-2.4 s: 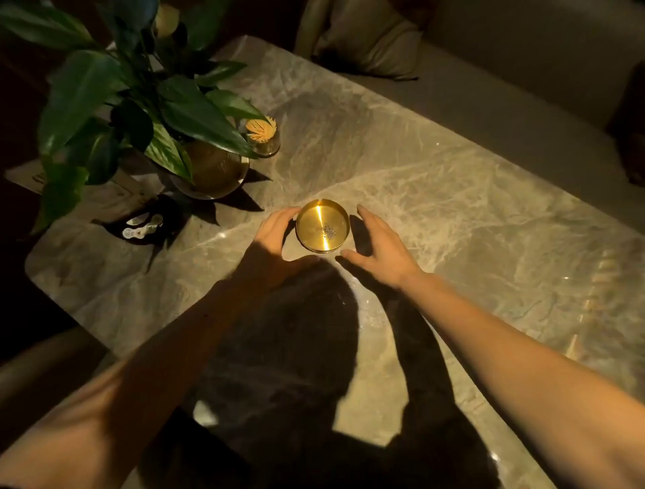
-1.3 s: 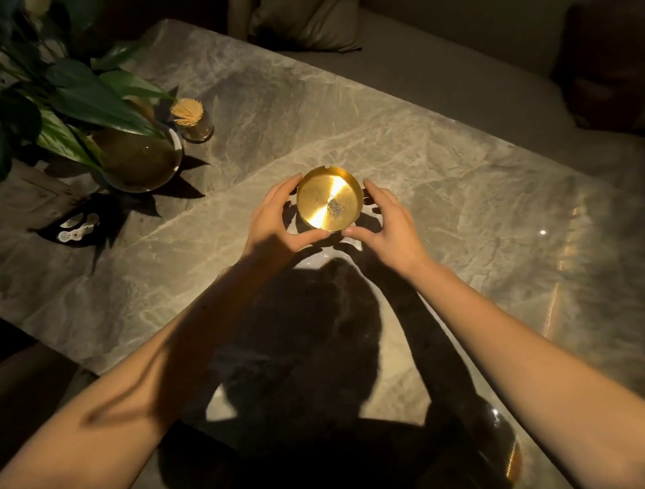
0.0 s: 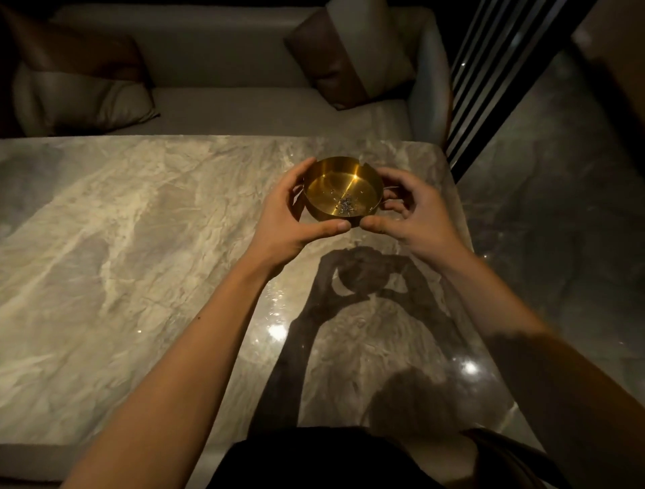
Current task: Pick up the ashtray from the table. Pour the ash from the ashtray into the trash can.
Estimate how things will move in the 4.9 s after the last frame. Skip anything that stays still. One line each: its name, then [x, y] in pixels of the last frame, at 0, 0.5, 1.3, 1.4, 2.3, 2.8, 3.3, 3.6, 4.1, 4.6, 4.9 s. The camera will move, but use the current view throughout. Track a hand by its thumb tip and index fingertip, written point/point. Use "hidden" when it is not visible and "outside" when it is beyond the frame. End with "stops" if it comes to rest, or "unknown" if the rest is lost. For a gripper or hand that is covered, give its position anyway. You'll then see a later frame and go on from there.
round gold metal ashtray: [343, 190] [337, 184] [562, 193] [572, 195] [529, 259] [493, 290] [462, 301] [452, 302] [443, 305] stops
left hand: [345, 229]/[314, 164] [335, 224]/[316, 166] [557, 228]/[512, 183] [561, 229]/[518, 187] [529, 271]/[519, 252] [490, 294]/[483, 290] [459, 299]/[449, 302] [446, 301]/[440, 304] [438, 296]/[427, 308] [434, 295]/[416, 309] [434, 294]/[418, 309]
right hand: [360, 224]/[374, 173] [357, 221]/[373, 166] [581, 220]/[573, 182] [591, 219]/[579, 185] [538, 273]/[530, 263] [502, 294]/[495, 293] [470, 301]/[466, 304] [459, 303]/[455, 305] [452, 305]/[450, 308] stops

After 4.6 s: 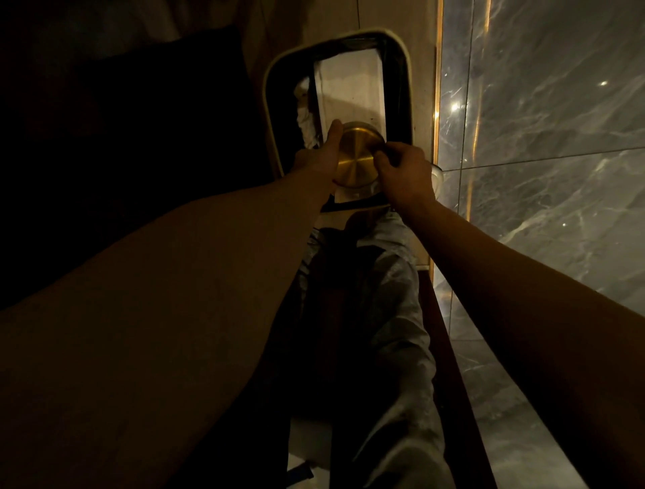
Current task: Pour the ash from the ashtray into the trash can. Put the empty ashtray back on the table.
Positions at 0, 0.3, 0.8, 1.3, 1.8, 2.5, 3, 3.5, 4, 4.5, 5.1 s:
round gold metal ashtray: [358, 154] [356, 154] [361, 140] [357, 143] [366, 141] [358, 148] [357, 148] [358, 153] [358, 159] [356, 155] [397, 129]
left hand: [339, 119]/[313, 151] [338, 118]/[316, 151] [330, 115]/[322, 138] [369, 189]/[331, 108] [373, 187]/[350, 105] [375, 187]/[354, 116] [380, 192]/[353, 120] [379, 194]/[357, 126] [382, 188]/[360, 124] [371, 195]/[347, 119] [398, 96]/[380, 114]
right hand: [379, 151]/[379, 146] [378, 150]/[375, 145] [372, 146]/[381, 118] [381, 129]/[380, 117] [385, 135]/[389, 109] [365, 168]/[360, 120] [366, 158]/[364, 106] [378, 166]/[367, 113] [372, 170]/[364, 118] [373, 172]/[375, 123] [464, 97]/[440, 89]

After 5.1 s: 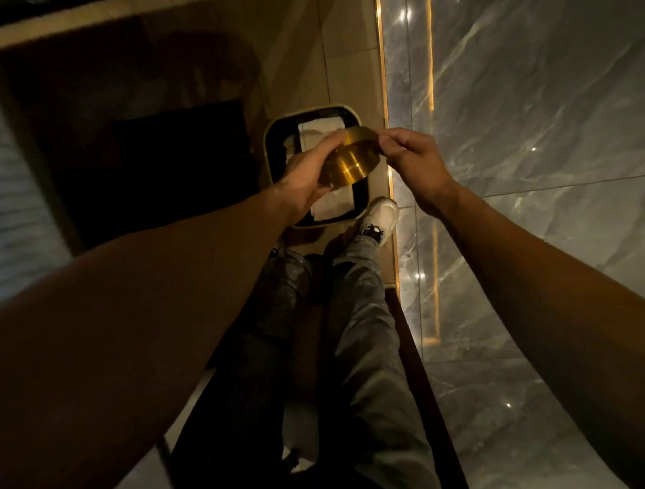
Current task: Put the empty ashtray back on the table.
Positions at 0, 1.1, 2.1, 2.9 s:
round gold metal ashtray: [350, 156] hidden hidden outside

